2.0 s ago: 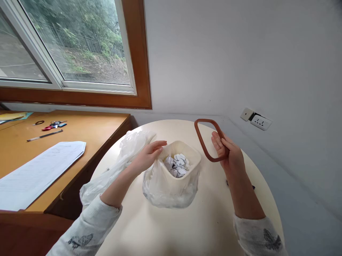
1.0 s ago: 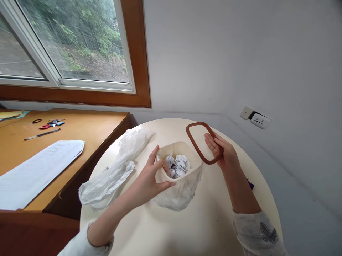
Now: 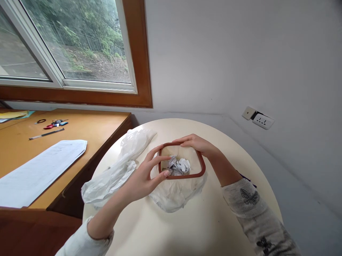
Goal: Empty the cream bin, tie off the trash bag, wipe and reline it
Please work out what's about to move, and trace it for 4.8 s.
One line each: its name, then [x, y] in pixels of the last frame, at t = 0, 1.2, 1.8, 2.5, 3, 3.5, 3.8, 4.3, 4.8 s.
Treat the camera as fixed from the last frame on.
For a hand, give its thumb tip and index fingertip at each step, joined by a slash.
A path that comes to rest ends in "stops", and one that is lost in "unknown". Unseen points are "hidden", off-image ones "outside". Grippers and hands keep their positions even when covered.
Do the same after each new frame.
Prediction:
brown bin rim ring: [182, 160] [178, 161] [173, 158] [177, 149] [167, 128] [163, 120] stops
cream plastic bin: [180, 171] [178, 171] [173, 168] [177, 159] [167, 139] [163, 130] stops
white trash bag with crumpled paper: [177, 182] [178, 181] [175, 178] [178, 167] [171, 147] [166, 138] [167, 143] stops
folded purple cloth: [241, 183] [241, 183] [241, 183] [241, 183] [241, 183] [241, 183] [241, 183] [229, 176] [158, 161]
left hand: [168, 171]/[172, 158] [167, 177]/[160, 177] [156, 162]/[158, 151] [163, 171]/[163, 160] [159, 149]/[160, 141] [159, 147]/[155, 137] [158, 152]/[154, 140] [156, 170]/[155, 174] [150, 164]/[148, 169]
right hand: [182, 146]/[172, 143] [174, 143]/[168, 146] [184, 142]/[177, 138] [179, 176]/[188, 159] [167, 153]/[178, 142] [166, 144]/[175, 134] [188, 164]/[187, 154] [217, 188]/[220, 177] [150, 179]/[149, 166]

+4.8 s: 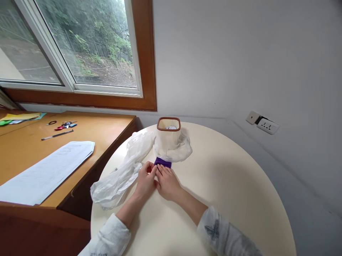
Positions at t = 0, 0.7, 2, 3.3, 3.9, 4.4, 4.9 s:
brown bin rim ring: [169, 124] [169, 124] [169, 124] [169, 124] [169, 124] [171, 123] [184, 129]
cream plastic bin: [169, 134] [169, 134] [169, 134] [169, 134] [169, 134] [171, 134] [184, 140]
white trash bag with crumpled paper: [173, 146] [173, 146] [173, 146] [173, 146] [171, 145] [172, 146] [183, 152]
left hand: [157, 166]/[154, 171] [166, 208]/[172, 183] unknown
right hand: [155, 181]/[155, 168] [192, 211]/[188, 186] unknown

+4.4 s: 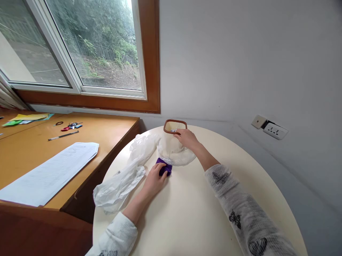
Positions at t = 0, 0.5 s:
brown bin rim ring: [175, 127] [189, 133]
cream plastic bin: [175, 137] [188, 144]
white trash bag with crumpled paper: [176, 149] [188, 157]
right hand: [175, 135]/[175, 135] [189, 141]/[188, 143]

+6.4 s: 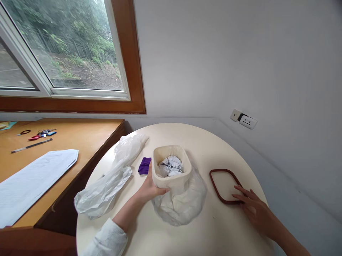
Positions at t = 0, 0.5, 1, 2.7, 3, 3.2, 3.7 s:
cream plastic bin: hidden [173, 172] [166, 183] stops
white trash bag with crumpled paper: hidden [177, 190] [178, 189] [173, 136] [172, 135] [169, 133] [167, 146]
right hand: [241, 203]/[232, 195] [194, 168]/[194, 166] [190, 163]/[191, 166] [239, 113]/[248, 114] [239, 106]/[249, 106] [239, 99]/[246, 98] [154, 116]/[158, 115]

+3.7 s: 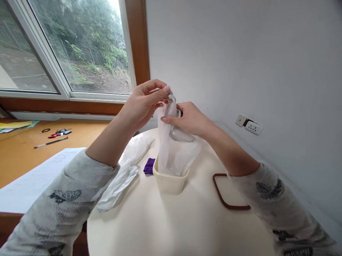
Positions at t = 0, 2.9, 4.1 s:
cream plastic bin: [171, 179] [165, 173] [184, 139]
white trash bag with crumpled paper: [174, 146] [104, 153] [153, 177]
left hand: [169, 87]/[167, 92] [109, 94]/[96, 121] [158, 158]/[150, 161]
right hand: [163, 119]/[167, 119] [168, 201]/[169, 183] [187, 148]/[183, 142]

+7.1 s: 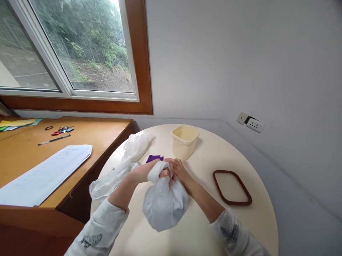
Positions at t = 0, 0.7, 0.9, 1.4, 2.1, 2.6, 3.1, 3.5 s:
white trash bag with crumpled paper: [165, 199] [175, 185] [178, 180] [172, 181] [174, 180] [175, 183] [174, 183] [175, 187]
left hand: [171, 177]/[174, 178] [175, 170]/[171, 170] [176, 166]/[170, 171] [167, 160]/[170, 159] [175, 171]/[175, 164] [177, 177]/[179, 167] [175, 174]/[175, 166] [178, 179]/[176, 171]

